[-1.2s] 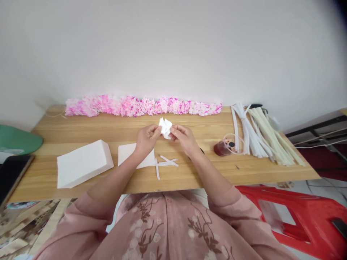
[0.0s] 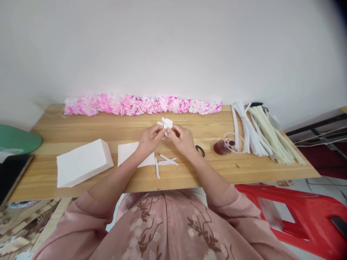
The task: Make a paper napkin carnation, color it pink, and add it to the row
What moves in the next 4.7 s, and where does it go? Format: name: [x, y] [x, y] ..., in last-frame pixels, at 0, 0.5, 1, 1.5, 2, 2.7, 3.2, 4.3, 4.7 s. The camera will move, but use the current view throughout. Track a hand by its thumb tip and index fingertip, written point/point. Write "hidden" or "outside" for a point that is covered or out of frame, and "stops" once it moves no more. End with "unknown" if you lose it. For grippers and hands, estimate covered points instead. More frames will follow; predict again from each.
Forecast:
right hand: [167, 130]/[172, 137] [169, 126]/[171, 134] [173, 122]/[174, 134] [169, 128]/[171, 132] [169, 129]/[171, 132] [169, 130]/[165, 130] stops

